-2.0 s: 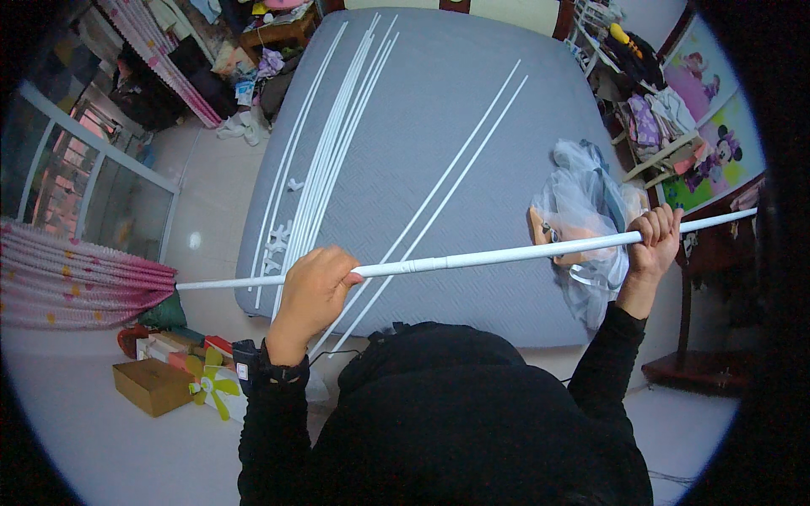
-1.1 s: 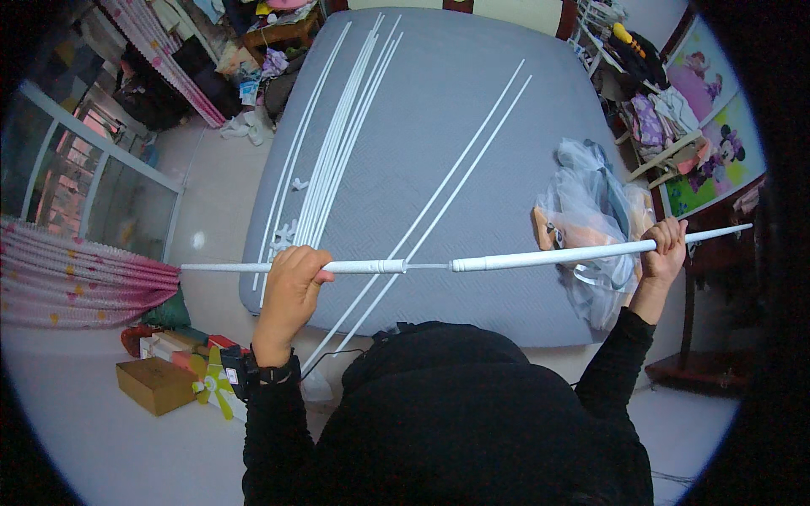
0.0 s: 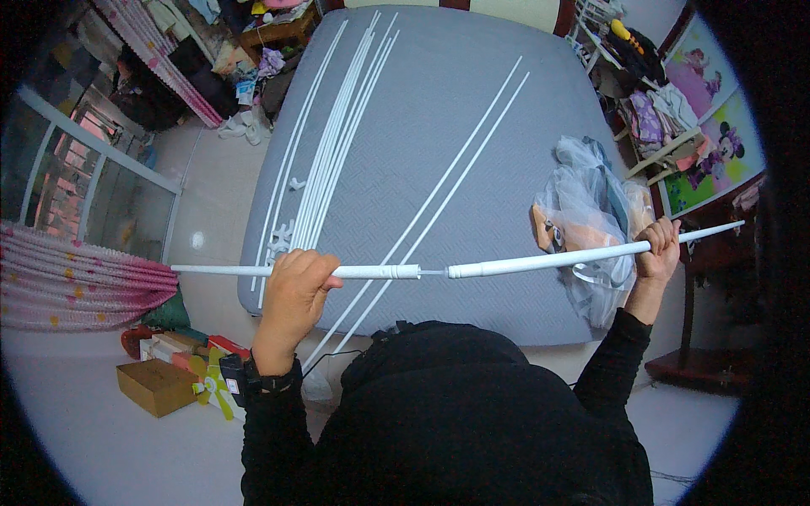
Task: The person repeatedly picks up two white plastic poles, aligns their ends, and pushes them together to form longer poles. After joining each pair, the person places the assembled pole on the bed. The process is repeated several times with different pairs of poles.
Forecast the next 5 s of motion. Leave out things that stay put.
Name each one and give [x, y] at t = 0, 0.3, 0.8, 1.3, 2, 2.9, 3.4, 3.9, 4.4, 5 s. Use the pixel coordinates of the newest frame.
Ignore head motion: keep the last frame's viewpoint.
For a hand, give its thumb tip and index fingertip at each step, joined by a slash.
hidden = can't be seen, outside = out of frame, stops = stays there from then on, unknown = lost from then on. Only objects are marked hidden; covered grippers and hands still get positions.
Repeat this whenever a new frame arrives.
white jointed plastic pole: [452, 271] [450, 274] [430, 282] [430, 296] [439, 307] [470, 312] [484, 313] [485, 316] [463, 325] [457, 327]
left hand: [343, 278]/[334, 268] [356, 289]/[336, 270] [404, 307]/[387, 286] [413, 302]/[411, 302] [422, 315]/[418, 314] [438, 323]/[438, 315] [433, 330]/[432, 317] [438, 339]/[431, 332] [452, 347]/[446, 328] [451, 346]/[442, 329]
right hand: [679, 216]/[672, 240] [678, 215]/[671, 238] [664, 216]/[658, 239] [653, 216]/[649, 241] [649, 212]/[645, 236] [647, 216]/[643, 216] [666, 215]/[659, 209] [674, 208]/[666, 207] [662, 200]/[654, 203] [665, 201]/[656, 206]

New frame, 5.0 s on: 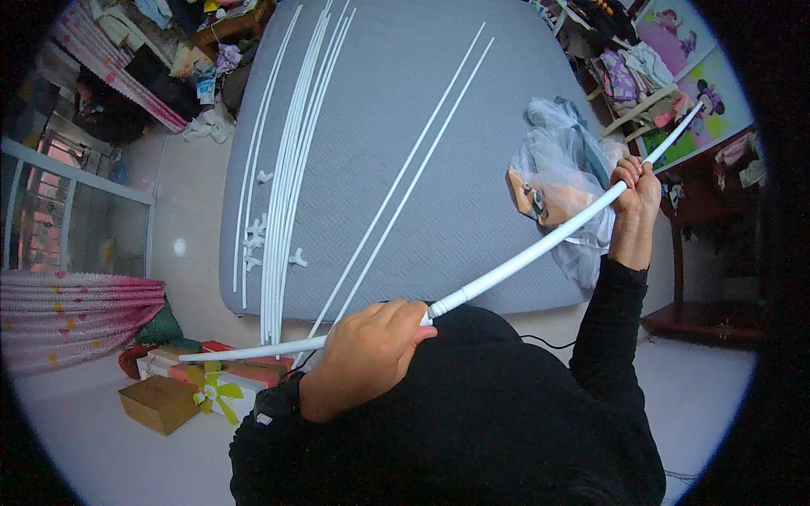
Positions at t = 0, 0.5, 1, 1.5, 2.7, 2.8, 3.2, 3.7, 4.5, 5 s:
white jointed plastic pole: [439, 307] [434, 304] [440, 296] [439, 301] [440, 291] [442, 290] [438, 285] [427, 274] [403, 255] [402, 255]
left hand: [432, 332]/[421, 315] [426, 329]/[415, 311] [428, 317]/[420, 300] [430, 317]/[424, 301] [415, 311]/[414, 293] [412, 310]/[413, 291] [401, 299]/[409, 281] [403, 293]/[408, 265] [382, 269]/[381, 251] [385, 270]/[380, 257]
right hand: [648, 158]/[639, 163] [650, 157]/[640, 163] [631, 168]/[624, 172] [635, 170]/[628, 176] [675, 166]/[666, 173] [677, 166]/[667, 173] [679, 176]/[667, 171] [674, 182]/[661, 177] [634, 161]/[617, 150] [614, 157]/[600, 150]

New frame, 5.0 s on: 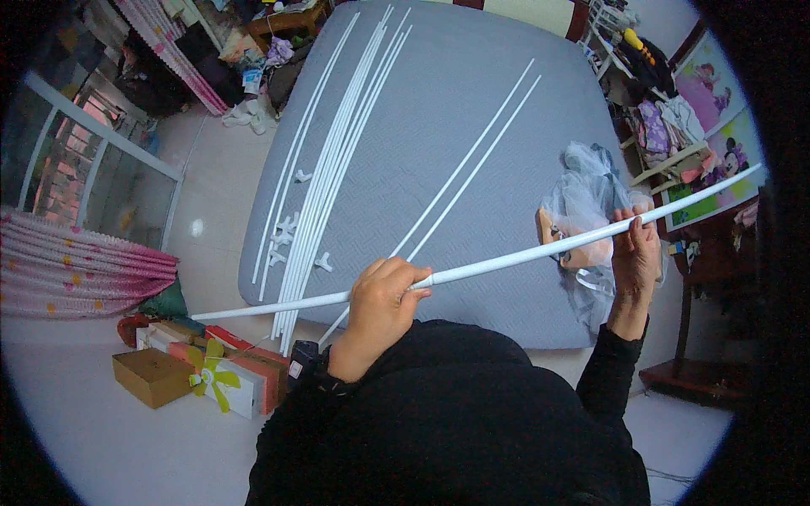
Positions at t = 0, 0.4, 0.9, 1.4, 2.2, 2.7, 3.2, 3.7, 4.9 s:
white jointed plastic pole: [443, 277] [440, 277] [433, 279] [461, 274] [462, 274] [521, 317] [526, 295] [536, 300] [500, 281]
left hand: [427, 288]/[425, 276] [423, 287]/[421, 272] [424, 289]/[410, 276] [448, 295]/[411, 289] [364, 277]/[344, 277] [379, 350]/[367, 352] [381, 341]/[373, 336] [393, 347]/[387, 337] [377, 325]/[360, 322]
right hand: [644, 213]/[632, 205] [641, 222]/[629, 209] [650, 222]/[639, 215] [685, 238]/[675, 246] [679, 259]/[670, 265] [722, 224]/[712, 235] [718, 213]/[711, 214] [723, 212]/[717, 208] [703, 195]/[694, 194]

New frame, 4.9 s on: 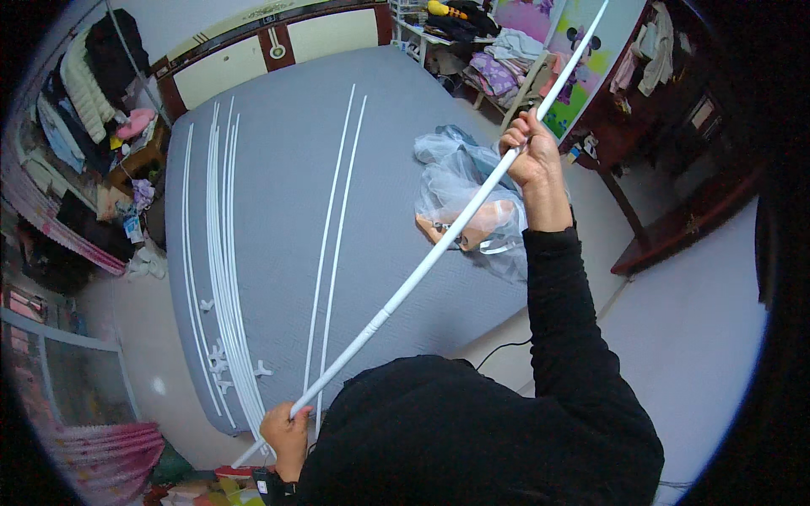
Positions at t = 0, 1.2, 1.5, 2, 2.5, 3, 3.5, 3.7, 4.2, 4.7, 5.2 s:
white jointed plastic pole: [381, 318] [364, 337] [328, 301] [285, 294] [267, 260] stops
bundle of white plastic poles: [223, 266] [223, 266] [223, 266] [223, 266] [223, 266] [222, 289] [222, 269] [236, 273] [263, 264] [333, 305] [308, 301]
left hand: [309, 406]/[298, 410] [315, 421]/[315, 420] [325, 411]/[329, 421] [318, 373]/[316, 378] [275, 388]/[240, 381] [266, 392]/[249, 385] [298, 413]/[287, 408] [321, 433]/[309, 427] [354, 451]/[340, 453] [347, 408]/[338, 400] [319, 387]/[314, 379]
right hand: [537, 108]/[525, 116] [447, 183]/[443, 185] [351, 272]/[349, 274] [352, 327]/[355, 332] [357, 335]/[361, 341] [343, 335]/[348, 341] [278, 312]/[282, 327] [269, 294]/[256, 313] [277, 323]/[278, 325] [329, 280]/[331, 287] [340, 296]/[348, 291]

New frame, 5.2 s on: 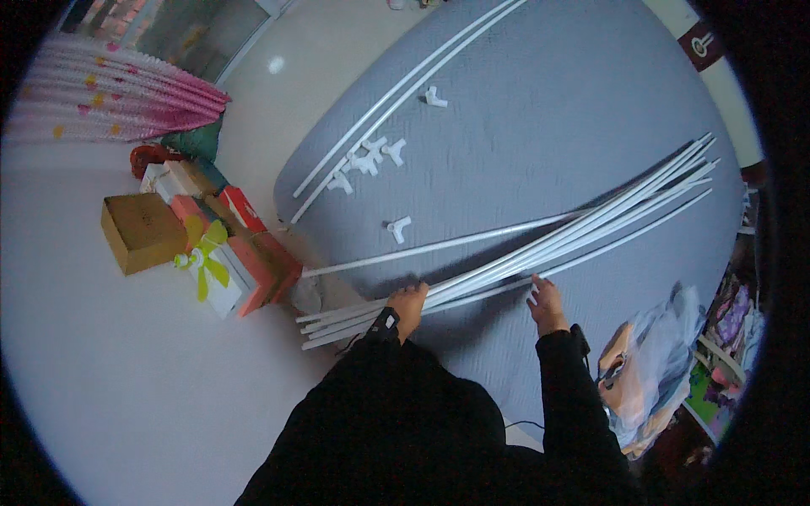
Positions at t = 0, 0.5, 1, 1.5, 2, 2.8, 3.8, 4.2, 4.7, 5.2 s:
bundle of white plastic poles: [525, 259] [532, 219] [556, 203] stops
white jointed plastic pole: [395, 108] [395, 108] [395, 108] [439, 53] [507, 153] [600, 252] outside outside outside outside
white plastic pole: [386, 99] [386, 99] [386, 99] [434, 51] [504, 149] [593, 238] hidden hidden hidden hidden
left hand: [413, 305]/[420, 292] [397, 237]/[394, 219] [368, 145]/[353, 128] [367, 139]/[359, 128] [351, 327]/[340, 309] [415, 312]/[398, 308] [433, 453]/[410, 438] [456, 470]/[436, 454] [457, 476]/[446, 462] [464, 482]/[445, 474]
right hand: [534, 276]/[537, 276] [492, 234]/[518, 204] [462, 215]/[500, 175] [461, 217]/[499, 177] [514, 180]/[507, 177] [545, 275]/[535, 271] unknown

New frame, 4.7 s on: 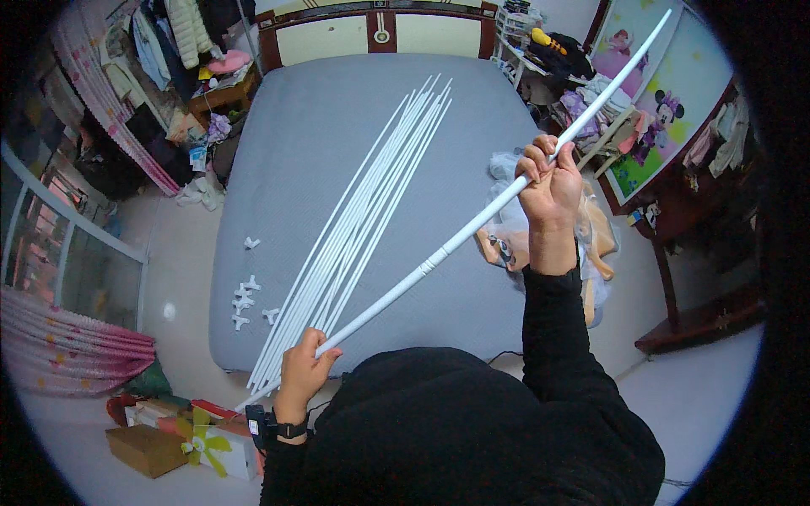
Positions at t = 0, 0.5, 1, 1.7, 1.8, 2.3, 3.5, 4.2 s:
white jointed plastic pole: [433, 261] [432, 250] [434, 251] [409, 257] [401, 259] [414, 256] [440, 272] [425, 273]
left hand: [337, 348]/[327, 348] [329, 338]/[309, 338] [325, 330]/[311, 332] [316, 335]/[307, 337] [315, 335]/[305, 336] [321, 333]/[307, 331] [320, 359]/[317, 360] [315, 363]/[313, 364]
right hand: [574, 141]/[558, 146] [576, 131]/[555, 132] [575, 135]/[559, 130] [550, 140]/[537, 135] [548, 142]/[534, 136] [557, 140]/[541, 138] [572, 133]/[569, 132] [585, 135]/[571, 130]

